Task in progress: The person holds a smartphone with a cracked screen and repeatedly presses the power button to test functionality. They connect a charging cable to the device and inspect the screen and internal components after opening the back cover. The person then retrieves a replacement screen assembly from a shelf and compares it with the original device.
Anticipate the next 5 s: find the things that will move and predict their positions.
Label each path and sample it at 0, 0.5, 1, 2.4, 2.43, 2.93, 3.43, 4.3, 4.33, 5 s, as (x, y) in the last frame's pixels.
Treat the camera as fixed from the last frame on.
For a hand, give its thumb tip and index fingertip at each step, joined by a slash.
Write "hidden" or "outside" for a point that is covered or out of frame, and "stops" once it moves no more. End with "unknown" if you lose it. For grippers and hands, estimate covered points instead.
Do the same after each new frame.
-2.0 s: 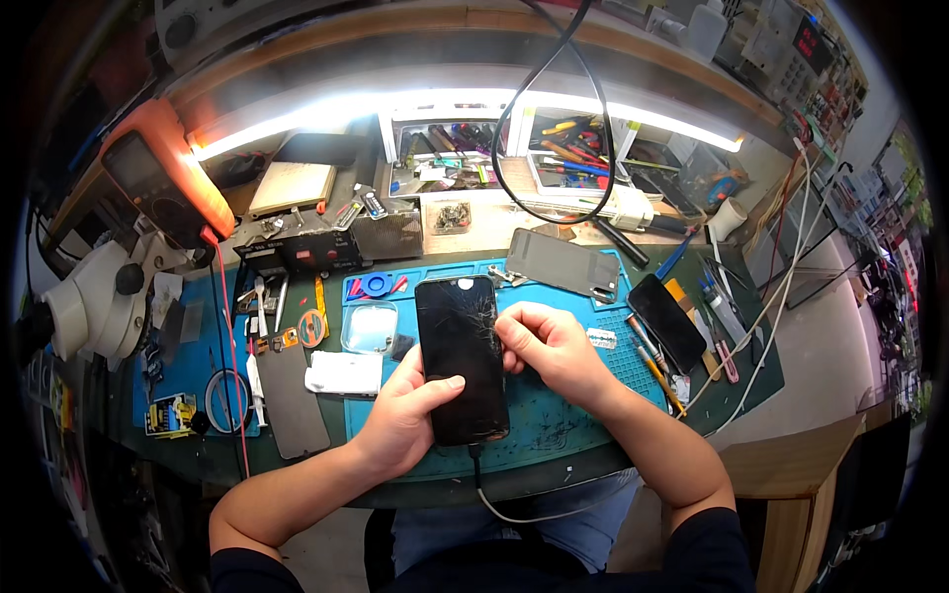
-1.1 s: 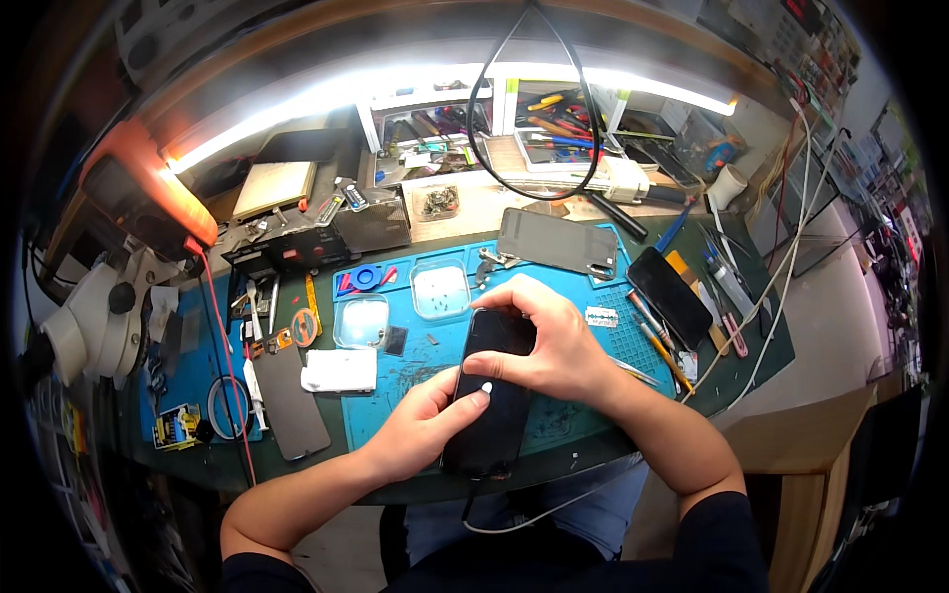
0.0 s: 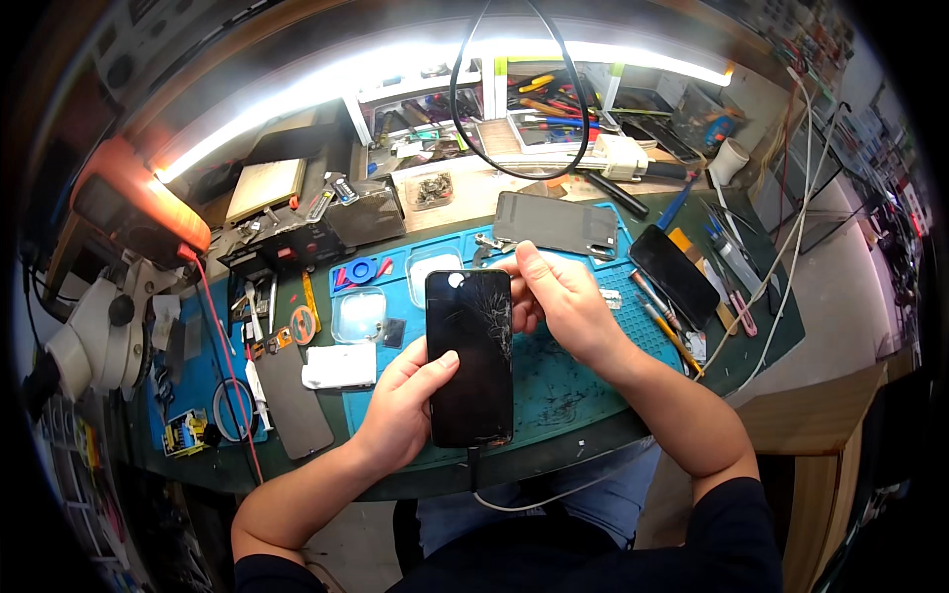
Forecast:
black smartphone with cracked screen: (470, 359) (451, 347) (448, 340) (426, 320) (419, 315) (412, 304) stops
white charging cable with black plug: (513, 508) (515, 506) (519, 503) (526, 498) (525, 495) (562, 490) (615, 495) (602, 485) stops
left hand: (452, 353)/(473, 335) (431, 341)/(455, 318) (429, 337)/(451, 313) (425, 339)/(428, 301) (420, 336)/(422, 296) (419, 331)/(415, 287) (430, 340)/(416, 287) (427, 341)/(417, 292) (426, 341)/(416, 291) (432, 347)/(421, 286)
right hand: (523, 250)/(495, 282) (502, 279)/(485, 300) (495, 305)/(478, 310) (506, 271)/(479, 322) (502, 279)/(479, 332) (484, 387)/(481, 394) (488, 391)/(480, 390) (494, 402)/(487, 385) stops

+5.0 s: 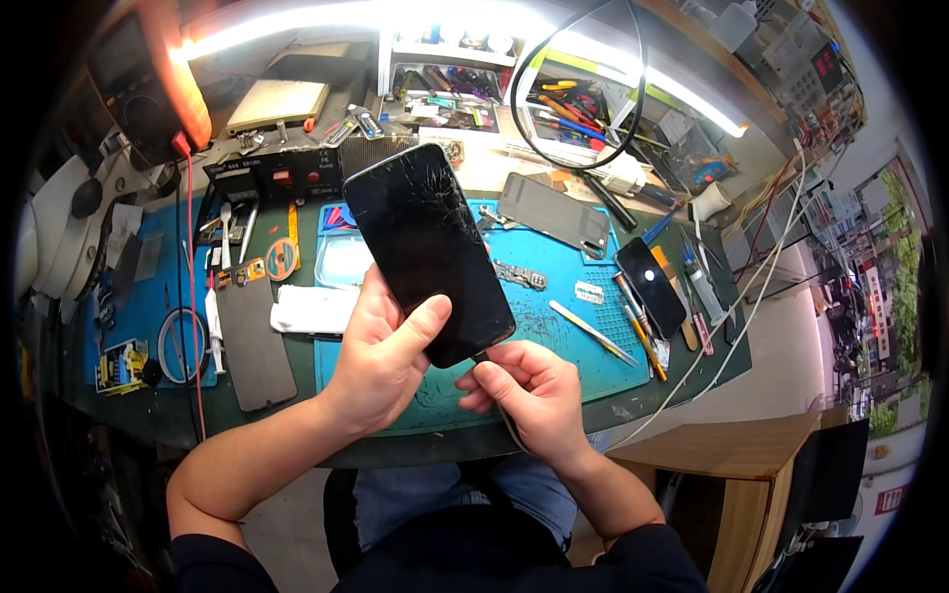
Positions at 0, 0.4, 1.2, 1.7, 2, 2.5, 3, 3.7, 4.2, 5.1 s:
black smartphone with cracked screen: (430, 255) (429, 260) (445, 294) (463, 317) (462, 317) (464, 320) (465, 321) (463, 319) (465, 325) (422, 300)
white charging cable with black plug: (612, 448) (613, 457) (546, 496) (546, 496) (546, 496) (546, 496) (546, 496) (546, 496) (546, 496) (632, 473)
left hand: (441, 300)/(433, 238) (440, 301)/(436, 247) (428, 291)/(447, 276) (446, 305)/(467, 293) (449, 311)/(468, 295) (442, 299)/(469, 292) (440, 294)/(472, 294) (457, 322)/(467, 297) (463, 330)/(472, 306) (404, 276)/(442, 233)
right hand: (484, 370)/(474, 358) (479, 372)/(469, 360) (509, 353)/(493, 323) (514, 355)/(512, 304) (512, 351)/(511, 301) (515, 352)/(512, 307) (515, 351)/(512, 308) (513, 351)/(510, 307) (481, 370)/(505, 303) (479, 397)/(496, 382)

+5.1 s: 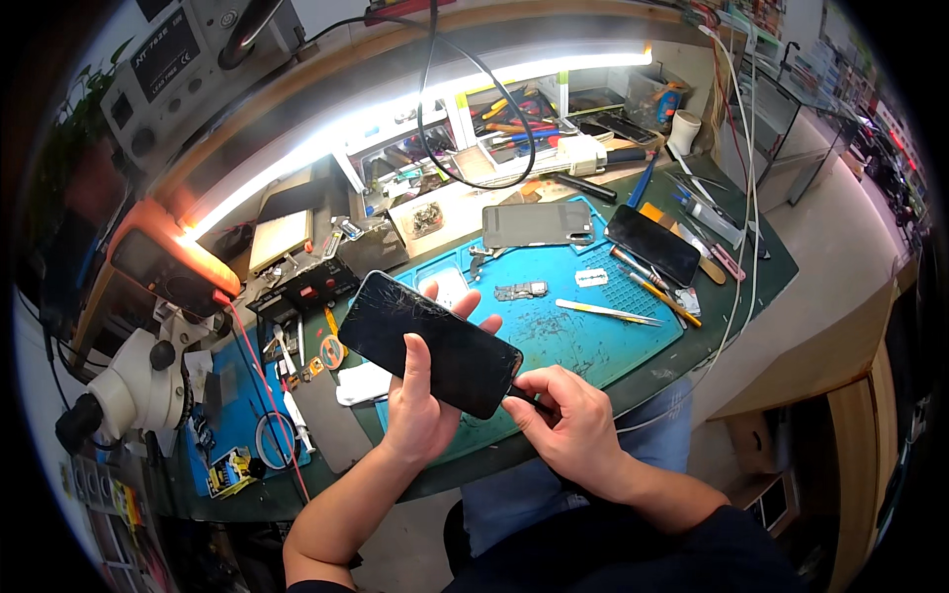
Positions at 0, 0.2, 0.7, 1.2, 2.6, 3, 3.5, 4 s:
white charging cable with black plug: (623, 430) (619, 432) (614, 445) (624, 445) (646, 420) (637, 422) stops
left hand: (403, 332)/(433, 287) (385, 326)/(437, 293) (365, 328)/(442, 311) (374, 325)/(448, 308) (463, 345)/(449, 300) stops
right hand: (511, 405)/(522, 388) (501, 417)/(513, 399) (483, 439)/(495, 420) (482, 441)/(494, 422) (512, 392)/(518, 373) unknown

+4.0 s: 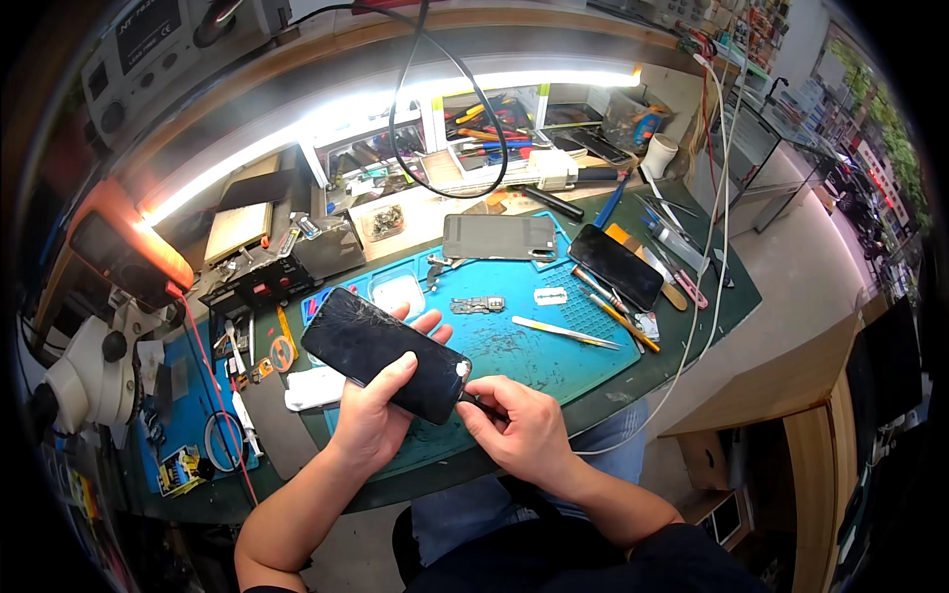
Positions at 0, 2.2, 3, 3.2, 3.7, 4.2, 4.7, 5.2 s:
right hand: (465, 408)/(472, 390) (464, 408)/(471, 391) (463, 418)/(470, 399) (463, 417)/(470, 400) (462, 417)/(469, 400) (458, 415)/(468, 397) (450, 415)/(460, 396) (467, 421)/(447, 402)

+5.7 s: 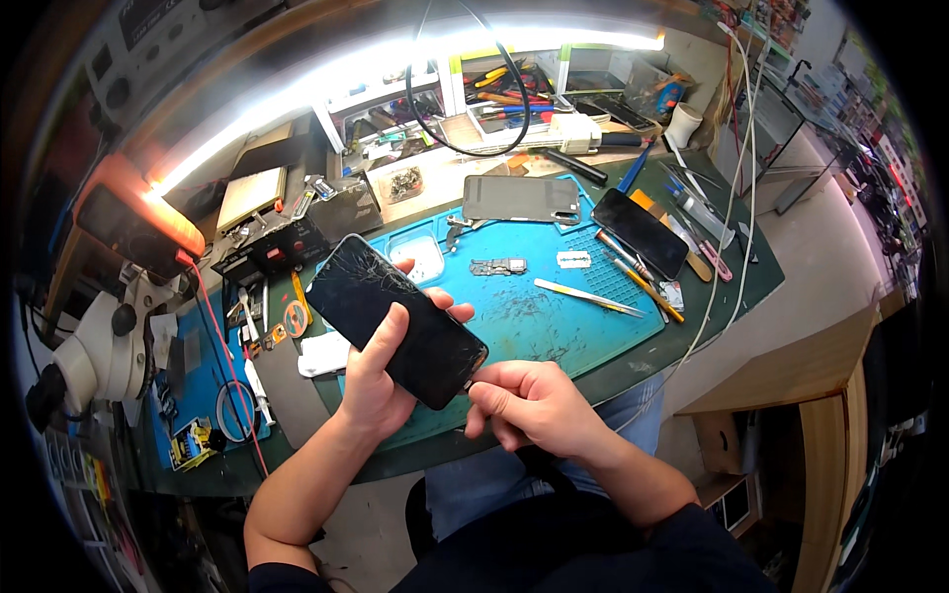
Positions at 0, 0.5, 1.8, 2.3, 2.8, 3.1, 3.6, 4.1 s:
black smartphone with cracked screen: (397, 320) (400, 321) (421, 324) (435, 330) (443, 316) stops
white charging cable with black plug: (620, 428) (621, 429) (559, 442) stops
left hand: (392, 305)/(411, 265) (408, 310)/(420, 269) (341, 283)/(457, 291) (357, 288)/(467, 305) (402, 297)/(464, 296) (456, 335)/(459, 301) (442, 320)/(460, 299) (432, 314)/(460, 298)
right hand: (477, 389)/(460, 400) (477, 386)/(466, 403) (437, 243)/(430, 248) (456, 243)/(457, 271) (465, 228)/(460, 254) (464, 229)/(461, 261) (465, 228)/(458, 257) (467, 225)/(467, 258)

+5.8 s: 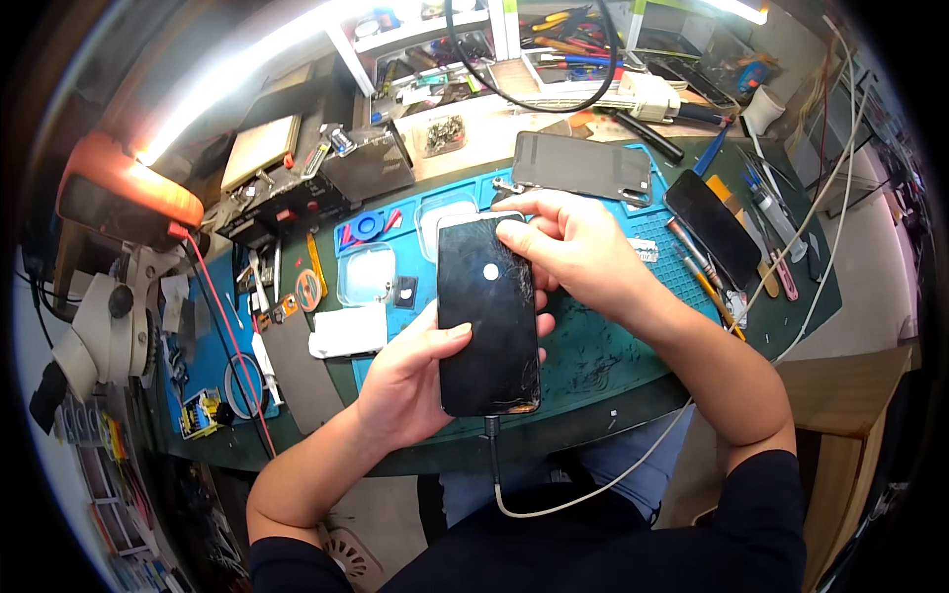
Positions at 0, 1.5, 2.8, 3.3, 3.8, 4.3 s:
black smartphone with cracked screen: (488, 314) (516, 264) (500, 243) (494, 257) (482, 272) (479, 274)
white charging cable with black plug: (581, 498) (578, 488) (582, 456) (575, 461) (583, 474) (595, 485)
left hand: (475, 322)/(515, 280) (496, 347)/(510, 291) (465, 316)/(494, 283) (425, 285)/(477, 268) (476, 327)/(472, 264) (476, 328)/(474, 268)
right hand: (503, 231)/(495, 221) (538, 178)/(523, 187) (510, 221)/(494, 174) (505, 233)/(492, 185) (494, 259)/(486, 210) (497, 255)/(482, 209)

